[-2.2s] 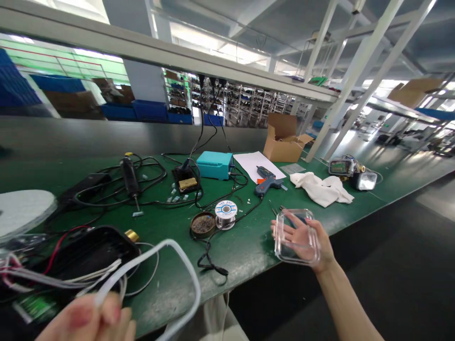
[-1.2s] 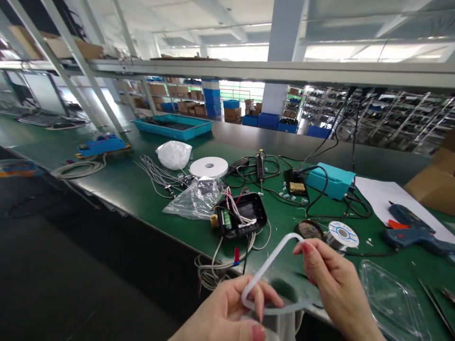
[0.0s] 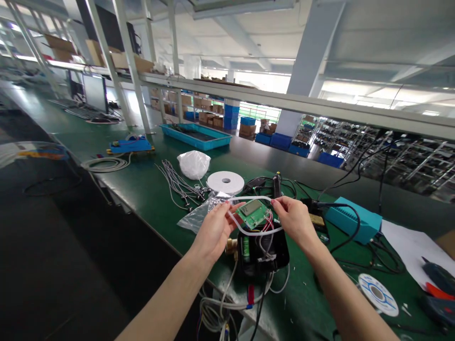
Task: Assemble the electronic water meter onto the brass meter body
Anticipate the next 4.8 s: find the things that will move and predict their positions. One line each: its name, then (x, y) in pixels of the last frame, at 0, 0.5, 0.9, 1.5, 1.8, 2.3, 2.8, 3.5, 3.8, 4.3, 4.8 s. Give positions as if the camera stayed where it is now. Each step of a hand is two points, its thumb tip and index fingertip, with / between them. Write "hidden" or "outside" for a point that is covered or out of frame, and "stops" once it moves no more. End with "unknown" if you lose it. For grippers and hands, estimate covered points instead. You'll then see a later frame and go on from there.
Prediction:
white rubber gasket: (254, 215) (279, 246) (276, 248) (275, 261) (271, 267) (271, 255) (269, 256) (269, 258) (268, 259) (269, 259) (268, 255)
green circuit board with LCD: (252, 213) (276, 261) (270, 281) (247, 314) stops
black meter housing with brass body: (262, 251) (262, 251) (262, 251) (262, 251) (262, 251) (262, 251) (269, 256) (269, 257) (268, 259) (267, 259) (266, 255)
left hand: (232, 205)/(232, 206) (263, 228)/(261, 237) (261, 233)/(262, 233) (262, 245)/(260, 242) (257, 246)/(258, 250) (251, 238)/(250, 240) (251, 233)/(248, 230) (252, 234)/(248, 234) (252, 258)/(247, 236) (250, 287)/(240, 250) (258, 278)/(244, 244)
right hand: (273, 201)/(271, 209) (299, 228)/(292, 236) (297, 231)/(292, 229) (289, 239)/(286, 242) (289, 243)/(287, 241) (288, 234)/(285, 235) (288, 232)/(285, 233) (286, 231)/(286, 234) (287, 260)/(284, 254) (281, 277)/(284, 260) (280, 270)/(282, 256)

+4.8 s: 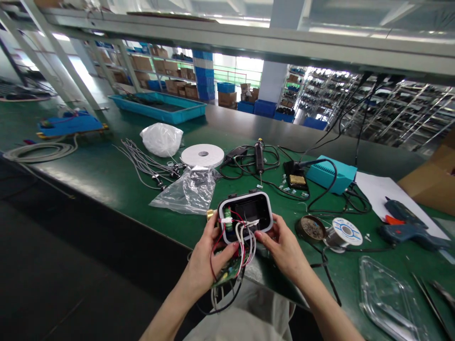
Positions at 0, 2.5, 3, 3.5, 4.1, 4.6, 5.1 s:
white rubber gasket: (245, 219) (220, 207) stops
clear plastic cover: (390, 297) (390, 297) (391, 300) (340, 280) (268, 254) (291, 261) (312, 294)
green circuit board with LCD: (227, 273) hidden hidden (202, 259) (209, 248) (197, 261) (197, 261)
black meter housing with brass body: (245, 219) (219, 207) stops
right hand: (259, 230)/(262, 217) (346, 233)/(345, 227) (414, 305)/(428, 324) unknown

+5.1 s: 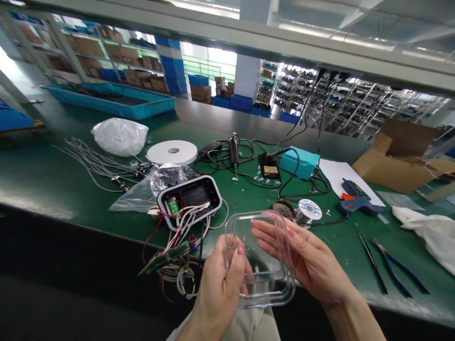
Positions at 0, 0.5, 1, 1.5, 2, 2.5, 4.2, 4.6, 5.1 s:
clear plastic cover: (259, 259) (245, 244) (247, 246) (245, 243) (241, 243) (240, 238) (214, 240) (227, 237) (242, 238)
green circuit board with LCD: (165, 259) (165, 259) (165, 259) (165, 259) (165, 259) (165, 259) (171, 220) (215, 220) (242, 230)
left hand: (244, 244)/(245, 255) (231, 235)/(231, 243) (235, 238)/(236, 247) (234, 237)/(235, 246) (230, 236)/(230, 244) (211, 287)/(215, 272) (159, 228)/(167, 239) (216, 235)/(221, 241) (220, 258)/(227, 246)
right hand: (287, 228)/(269, 214) (282, 223)/(270, 235) (275, 233)/(258, 224) (273, 233)/(257, 218) (267, 238)/(268, 253) (263, 231)/(272, 250) unknown

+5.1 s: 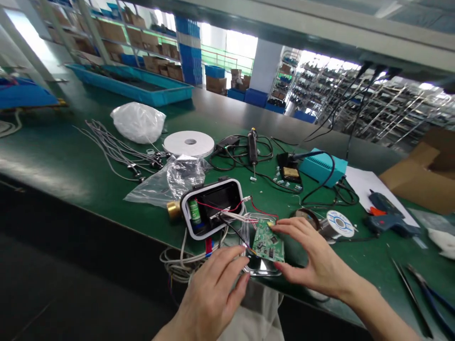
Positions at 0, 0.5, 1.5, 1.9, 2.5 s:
green circuit board with LCD: (269, 241) (267, 235) (265, 233) stops
left hand: (244, 272)/(252, 258) (249, 254)/(258, 240) (256, 252)/(260, 238) stops
right hand: (279, 266)/(273, 231) (278, 258)/(265, 226) (275, 248)/(265, 225) (271, 247)/(264, 225) (268, 245)/(262, 224)

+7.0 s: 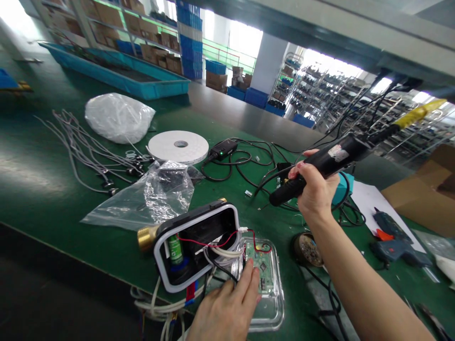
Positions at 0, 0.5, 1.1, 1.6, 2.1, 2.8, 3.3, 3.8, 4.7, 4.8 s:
black electric screwdriver: (323, 167) (338, 171) (388, 198) (397, 258) (397, 261) (399, 261) (398, 258) (399, 257) (334, 213) (332, 212)
left hand: (245, 295)/(257, 275) (245, 296)/(258, 274) (251, 292)/(260, 271) (264, 308)/(260, 275) (260, 299)/(260, 274) (262, 306)/(260, 274) (262, 310)/(260, 273) (260, 308)/(261, 275) (257, 301)/(260, 273) (257, 301)/(259, 273)
right hand: (299, 165)/(305, 155) (318, 166)/(326, 156) (388, 186)/(393, 170) (407, 249)/(398, 218) (396, 248)/(413, 240) (393, 249)/(384, 218) (391, 245)/(400, 228) (394, 245)/(386, 215) (328, 210)/(334, 184) (326, 208)/(332, 182)

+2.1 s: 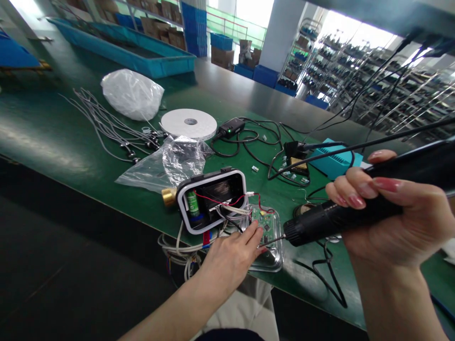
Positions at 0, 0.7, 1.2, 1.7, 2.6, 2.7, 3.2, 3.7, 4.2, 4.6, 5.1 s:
black electric screwdriver: (377, 195) (378, 194) (378, 194) (380, 193) (329, 164) (327, 164) (325, 163) (324, 163) (322, 162) (322, 141) (324, 141)
right hand: (378, 186)/(392, 176) (376, 186)/(371, 162) (374, 186)/(384, 169) (377, 184)/(374, 161) (324, 163)/(331, 138) (323, 162)/(330, 137) (316, 163)/(323, 140) (314, 162)/(321, 141) (310, 163)/(318, 141) (374, 134)/(319, 131) (292, 153)/(300, 144)

